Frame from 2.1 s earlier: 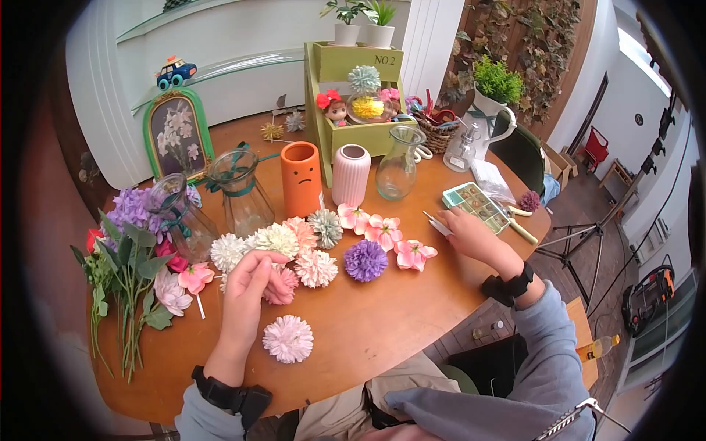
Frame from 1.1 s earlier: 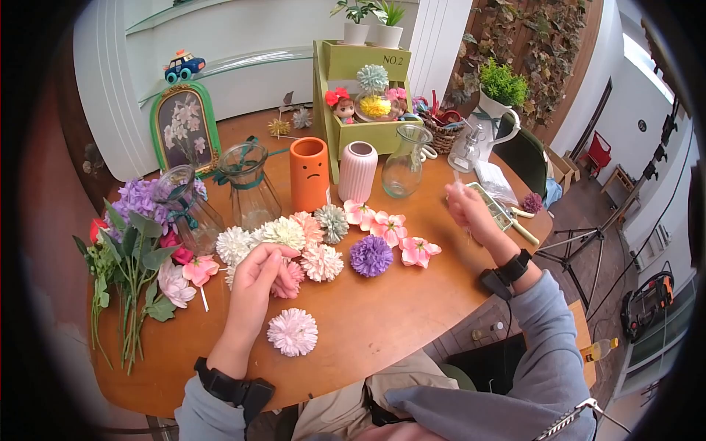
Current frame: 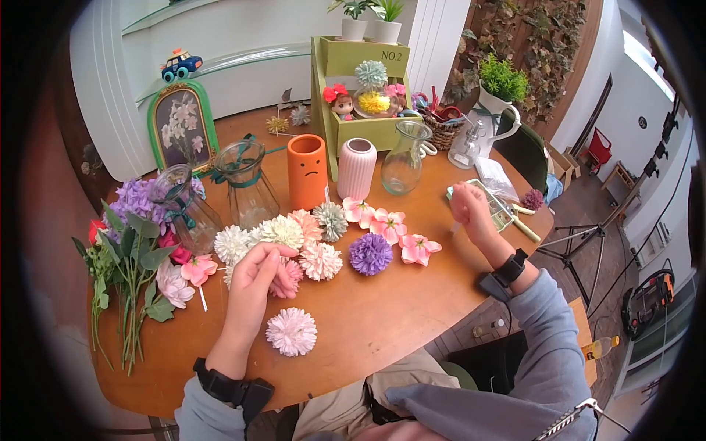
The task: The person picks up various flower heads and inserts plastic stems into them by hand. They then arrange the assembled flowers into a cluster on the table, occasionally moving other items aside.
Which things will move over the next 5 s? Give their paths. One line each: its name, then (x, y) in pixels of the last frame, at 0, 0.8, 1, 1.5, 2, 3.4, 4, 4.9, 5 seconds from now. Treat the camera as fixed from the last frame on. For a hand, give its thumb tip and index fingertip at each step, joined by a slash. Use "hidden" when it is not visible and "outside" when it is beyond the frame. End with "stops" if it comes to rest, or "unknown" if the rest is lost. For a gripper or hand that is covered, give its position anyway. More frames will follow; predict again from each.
pink blossom flower head: (419, 249) (419, 249) (419, 249) (419, 249) (419, 249) (404, 264) (311, 292) (319, 287) (320, 288)
bunch of white plastic stems: (456, 224) (446, 220) (444, 220) (440, 218) (441, 224) (434, 231) stops
right hand: (458, 185)/(468, 203) (453, 191)/(467, 208) (446, 198)/(460, 214) (434, 219)/(444, 222) (442, 223)/(443, 210) (411, 266)/(410, 257) (330, 301)/(324, 284) (460, 245)/(458, 244) (459, 246)/(456, 244)

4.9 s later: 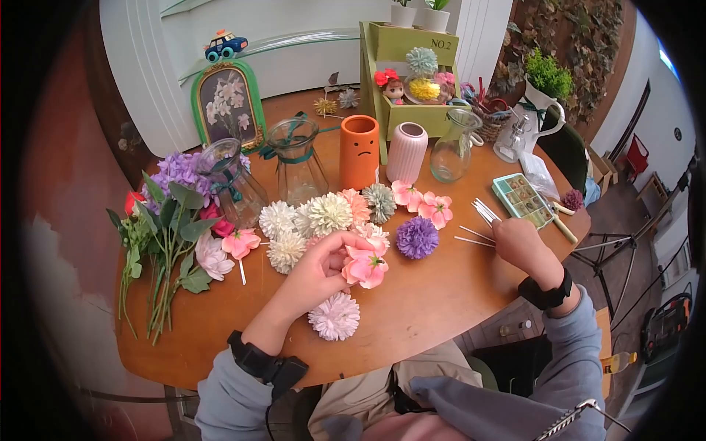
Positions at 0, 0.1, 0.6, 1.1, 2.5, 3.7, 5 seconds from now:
pink blossom flower head: (365, 267) (365, 268) (366, 267) (367, 271) (369, 272) (369, 276) (458, 146)
white plastic stem: (477, 234) (475, 234) (429, 247) (423, 261) (423, 262) (417, 268) (438, 180)
left hand: (365, 278)/(368, 249) (364, 277)/(369, 251) (366, 277)/(371, 253) (369, 280)/(374, 255) (370, 282)/(375, 257) (370, 284)/(372, 266) (338, 236)/(366, 245)
right hand: (503, 238)/(501, 236) (501, 239)/(499, 236) (481, 254)/(477, 247) (475, 261)/(469, 254) (476, 262)/(468, 255) (467, 269)/(458, 262) (439, 188)/(436, 185)

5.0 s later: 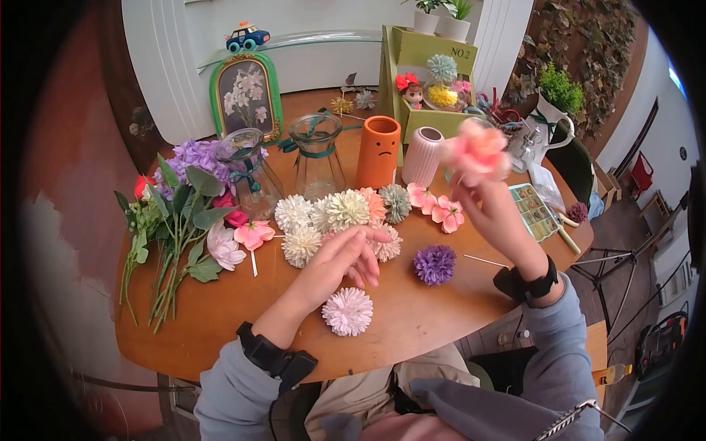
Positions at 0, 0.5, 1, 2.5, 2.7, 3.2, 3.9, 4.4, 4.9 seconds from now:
pink blossom flower head: (478, 152) (503, 141) (514, 91) (480, 123) stops
purple pompom flower head: (435, 265) (435, 265) (435, 265) (435, 265) (435, 265) (435, 265) (435, 265) (421, 283) (409, 273)
white plastic stem: (456, 184) (468, 128) hidden (468, 147) stops
white plastic stem: (485, 260) (485, 260) (485, 260) (485, 253) (484, 249) (460, 236) (438, 278) (431, 288) (425, 306)
left hand: (360, 231)/(385, 242) (371, 243)/(390, 252) (376, 251)/(390, 256) (391, 294)/(403, 279) (393, 294)/(404, 281) (393, 297)/(405, 284) (393, 298)/(406, 285) (394, 297)/(406, 285) (394, 292)/(403, 266)
right hand: (458, 191)/(455, 188) (459, 122)/(460, 122) (482, 96)/(488, 86) (502, 252)/(502, 246) (500, 255)/(502, 251) (479, 249)/(479, 239) (452, 276)/(445, 255) (448, 282)/(450, 272) (433, 282)/(444, 273)

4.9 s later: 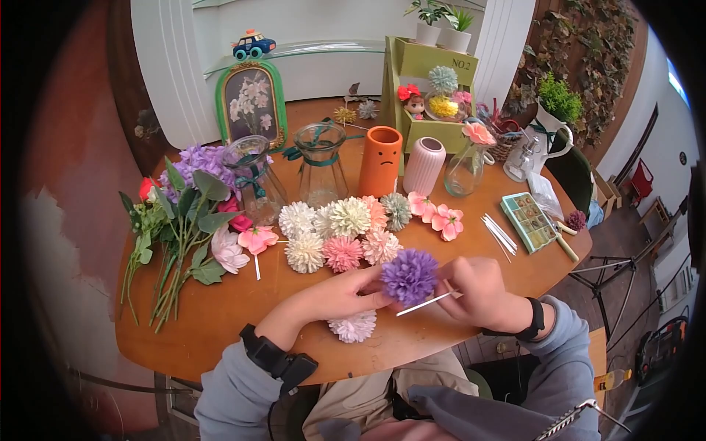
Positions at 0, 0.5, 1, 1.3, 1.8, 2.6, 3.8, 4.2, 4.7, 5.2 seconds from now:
purple pompom flower head: (409, 277) (392, 293) (393, 297) (393, 300) (397, 287) (396, 287) (397, 286) (399, 284) (401, 277) (408, 285)
white plastic stem: (424, 304) (407, 327) (436, 284) (432, 287) (429, 291) (425, 300) (423, 298) (422, 298) (428, 290) (431, 294)
left hand: (394, 297)/(403, 272) (394, 297)/(404, 274) (392, 292)/(400, 291) (392, 294)/(400, 294) (390, 302)/(401, 269) (381, 280)/(400, 268) (383, 281)/(402, 271) (384, 280)/(399, 273) (385, 282)/(397, 265) (384, 307)/(396, 279)
right hand: (432, 287)/(443, 278) (413, 327)/(428, 307) (453, 295)/(473, 282) (453, 293)/(466, 287) (446, 295)/(454, 290) (447, 302)/(453, 298) (446, 301)/(452, 296) stops

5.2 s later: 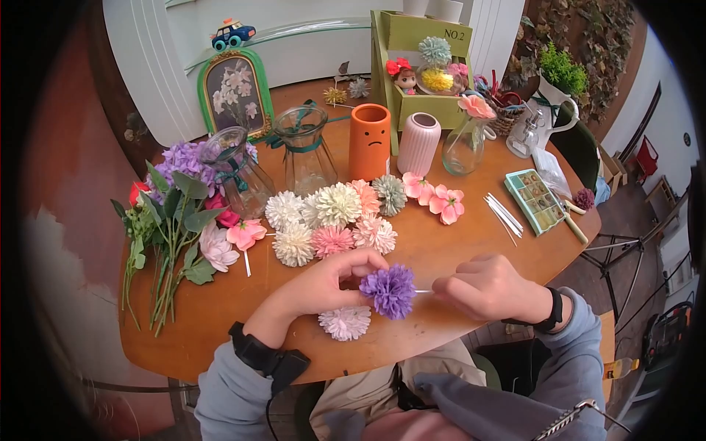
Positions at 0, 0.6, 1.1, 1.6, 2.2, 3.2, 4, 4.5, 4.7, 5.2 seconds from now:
purple pompom flower head: (388, 291) (395, 297) (403, 302) (437, 280) (442, 254) (445, 253) (419, 276) (462, 230) (447, 240) (500, 152)
left hand: (376, 303)/(388, 273) (380, 313)/(387, 287) (386, 308)/(400, 281) stops
right hand: (448, 296)/(444, 288) (427, 301)/(404, 280) (423, 307)/(413, 298) (444, 292)/(443, 278) (448, 263)/(457, 252) (449, 263)/(457, 248) (430, 286)/(430, 268) (455, 247)/(471, 231) (455, 249)/(464, 237) (506, 170)/(519, 156)

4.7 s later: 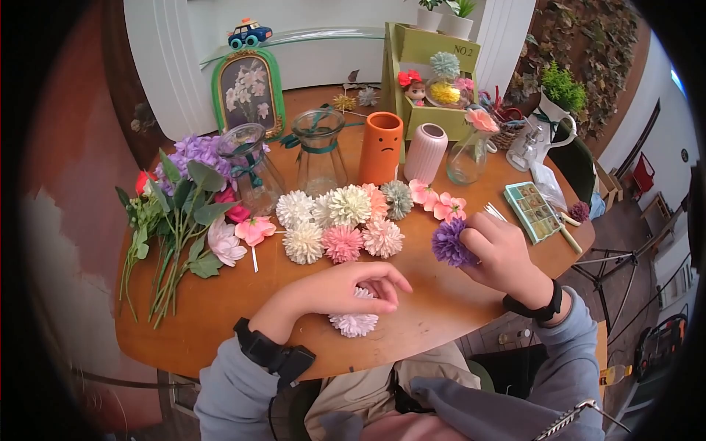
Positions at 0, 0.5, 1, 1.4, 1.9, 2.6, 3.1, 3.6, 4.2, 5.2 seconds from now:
purple pompom flower head: (453, 241) (503, 162) (504, 107) (529, 102) (504, 113) (440, 132) stops
pale pink pompom flower head: (354, 315) (355, 305) (362, 276) (363, 276) (364, 277) (372, 274) (381, 267) (389, 278) (385, 275) (354, 245)
pink blossom flower head: (450, 207) (450, 207) (450, 207) (450, 207) (450, 207) (450, 207) (440, 232) (451, 220) stops
white plastic stem: hidden hidden hidden hidden hidden hidden hidden hidden (483, 228) (391, 237)
left hand: (391, 314)/(407, 291) (373, 322)/(394, 295) (372, 260)/(377, 241) (372, 258)/(377, 238) (371, 258)/(376, 238) (371, 259)/(377, 239) (374, 269)/(378, 241) (377, 303)/(399, 276) (377, 290)/(386, 264) (358, 234)/(354, 224)
right hand: (461, 250)/(470, 238) (508, 179)/(521, 166) (509, 121)/(522, 112) (531, 117)/(542, 106) (508, 129)/(519, 115) (456, 179)/(462, 157) (450, 239)/(430, 225) (504, 230)/(507, 220) (501, 230)/(500, 226) (412, 236)/(407, 242)

